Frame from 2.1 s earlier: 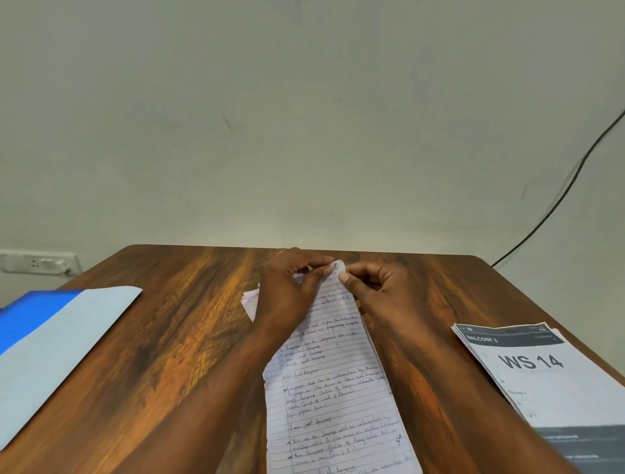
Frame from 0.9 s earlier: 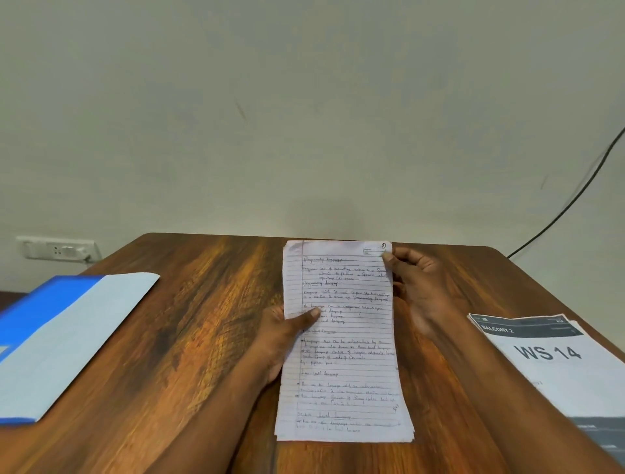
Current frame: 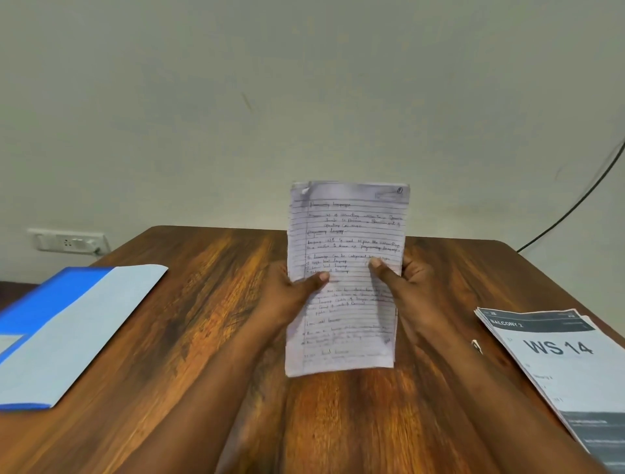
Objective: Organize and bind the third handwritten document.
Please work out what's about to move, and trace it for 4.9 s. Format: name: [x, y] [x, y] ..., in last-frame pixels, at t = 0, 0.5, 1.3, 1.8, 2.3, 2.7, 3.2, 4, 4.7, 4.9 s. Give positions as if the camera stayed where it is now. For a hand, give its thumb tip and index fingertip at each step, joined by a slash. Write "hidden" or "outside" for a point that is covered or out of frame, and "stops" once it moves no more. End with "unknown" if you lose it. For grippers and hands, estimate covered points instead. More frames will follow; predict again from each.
stack of handwritten lined pages: [345, 279] [344, 273] [296, 284] [294, 288] [294, 289] [293, 290] [295, 289] [292, 286] [302, 296] [303, 302]
left hand: [324, 277]/[324, 264] [328, 280]/[325, 267] [291, 293]/[284, 280] [291, 300]/[284, 286] [292, 300]/[285, 286] [291, 300]/[284, 287] [292, 300]/[284, 286] [288, 298]/[280, 286] [288, 306]/[284, 294] [292, 310]/[286, 295]
right hand: [374, 263]/[371, 256] [361, 268]/[361, 259] [364, 328]/[361, 318] [349, 333]/[356, 322] [344, 318]/[348, 314] [355, 321]/[352, 310] [360, 328]/[358, 320] [347, 317]/[353, 315] [356, 338]/[346, 295] [351, 346]/[342, 325]

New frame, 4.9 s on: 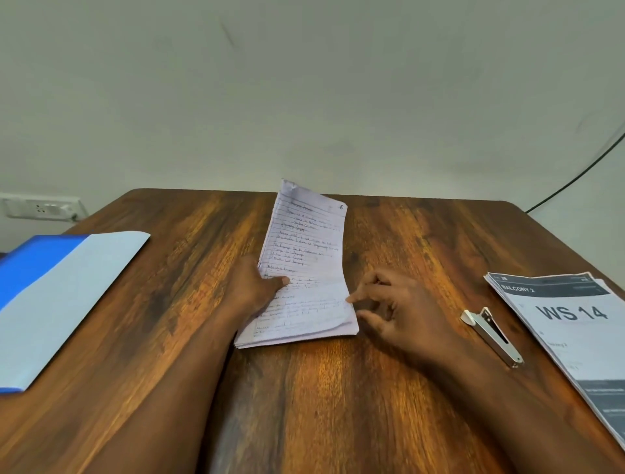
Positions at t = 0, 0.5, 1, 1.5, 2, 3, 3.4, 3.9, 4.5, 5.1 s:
stack of handwritten lined pages: [301, 271] [300, 274] [302, 281] [303, 277] [315, 278] [312, 281] stops
left hand: [289, 279]/[282, 263] [290, 283]/[274, 262] [324, 300]/[312, 257] [343, 312]/[342, 307] [329, 303]/[332, 303] [328, 308]/[333, 304] [322, 310]/[330, 298] [327, 316]/[334, 304] [336, 319]/[338, 316] [328, 311]/[332, 313]
right hand: [355, 317]/[346, 295] [353, 323]/[337, 306] [352, 316]/[339, 305] [345, 313]/[339, 307] [349, 307]/[344, 296] [348, 318]/[350, 311] [341, 332]/[349, 312] [347, 333]/[349, 321] [349, 328]/[352, 318] [349, 319]/[353, 307]

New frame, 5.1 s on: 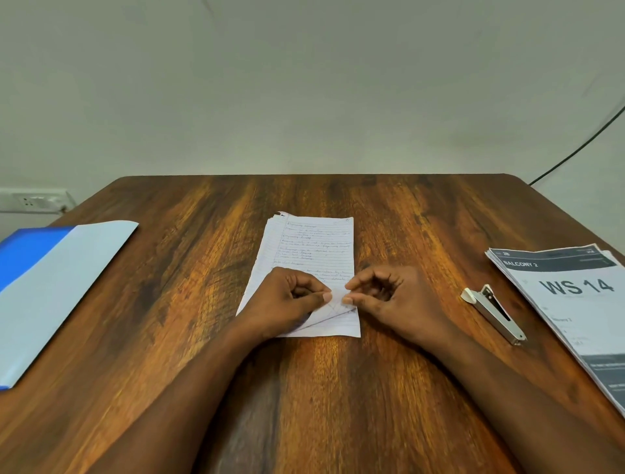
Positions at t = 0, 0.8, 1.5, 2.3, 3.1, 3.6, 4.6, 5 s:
left hand: [324, 293]/[328, 295] [329, 305]/[331, 298] [332, 308]/[328, 299] [327, 310]/[326, 279] [326, 282]/[308, 260] [268, 282]/[241, 267] [273, 273]/[267, 263] [269, 298]/[272, 284]
right hand: [345, 300]/[349, 288] [338, 294]/[334, 292] [337, 309]/[336, 286] [343, 319]/[340, 289] [359, 311]/[352, 304] [337, 305]/[349, 289] [281, 306]/[287, 314] [279, 315]/[285, 309]

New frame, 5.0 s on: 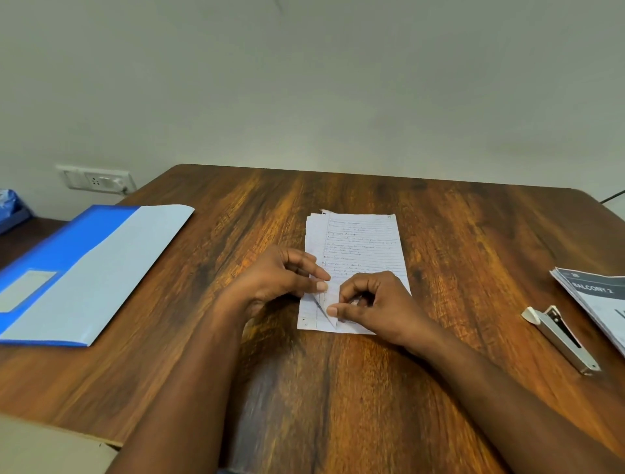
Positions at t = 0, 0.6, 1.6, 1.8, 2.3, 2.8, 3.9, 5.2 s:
stack of handwritten lined pages: [354, 267] [353, 265] [379, 265] [374, 260] [383, 216] [382, 217] [389, 219] [378, 227]
left hand: [321, 293]/[324, 280] [310, 259]/[300, 246] [346, 269]/[346, 254] [356, 263]/[354, 248] [360, 225]/[358, 207] [338, 149]/[320, 121] [335, 113]/[315, 90] [347, 214]/[347, 217]
right hand: [330, 310]/[335, 305] [326, 318]/[329, 311] [399, 243]/[405, 232] [396, 236]/[404, 223] [393, 223]/[406, 205] [410, 207]/[420, 191] [432, 189]/[427, 176] [415, 223]/[421, 204]

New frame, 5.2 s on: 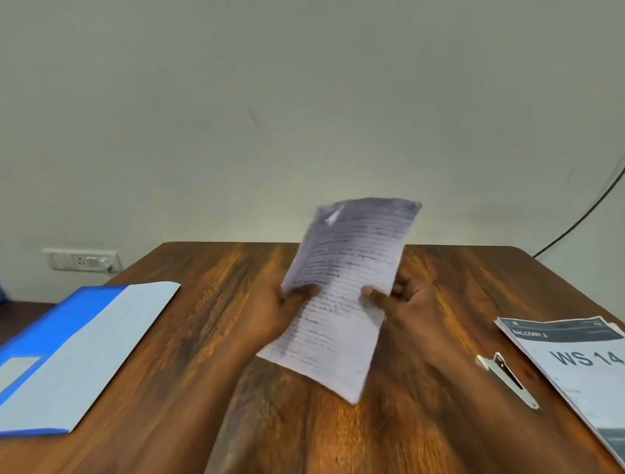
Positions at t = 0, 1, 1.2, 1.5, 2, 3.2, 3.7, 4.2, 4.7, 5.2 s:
stack of handwritten lined pages: [339, 295] [351, 309] [351, 311] [350, 309] [327, 338] [331, 349] [333, 349] [331, 345] [331, 347] [331, 350]
small white and metal stapler: [509, 380] [509, 380] [509, 380] [509, 380] [509, 380] [505, 370] [470, 377] [447, 372] [440, 373] [439, 374]
left hand: [313, 286]/[313, 289] [287, 313]/[286, 306] [293, 310]/[289, 306] [292, 315]/[293, 309] [286, 350]/[275, 342] [406, 367]/[402, 373] [411, 366]/[414, 365] [408, 369]/[402, 374] [408, 368]/[402, 371] [406, 364]/[417, 341]
right hand: [366, 290]/[371, 274] [406, 302]/[403, 289] [395, 306]/[401, 293] [393, 316]/[399, 297] [410, 350]/[416, 343] [473, 371]/[508, 362] [451, 366]/[456, 378] [429, 356]/[434, 366] [424, 362]/[428, 366] [423, 362]/[425, 364]

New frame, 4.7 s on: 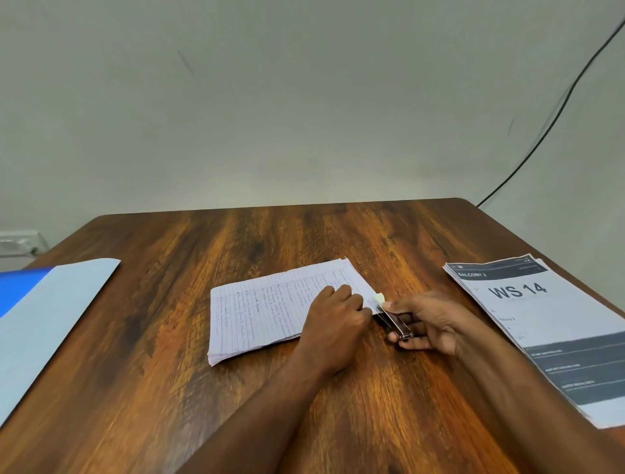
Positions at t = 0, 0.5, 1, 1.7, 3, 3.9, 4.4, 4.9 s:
stack of handwritten lined pages: [290, 307] [289, 310] [289, 309] [289, 311] [289, 318] [325, 324] [427, 309] [539, 308]
small white and metal stapler: [394, 319] [393, 319] [393, 317] [394, 319] [395, 318] [420, 313] stops
left hand: [365, 318]/[360, 322] [363, 314]/[373, 292] [360, 310]/[366, 302] [363, 315]/[372, 276] [367, 324]/[361, 331] [400, 296]/[400, 295] [453, 233]/[435, 239] [483, 300]/[478, 293]
right hand: [380, 310]/[383, 313] [379, 310]/[381, 312] [370, 293]/[372, 314] [373, 293]/[370, 316] [377, 291]/[374, 310] [399, 276]/[399, 309] [452, 291]/[450, 277] [564, 282]/[558, 278]

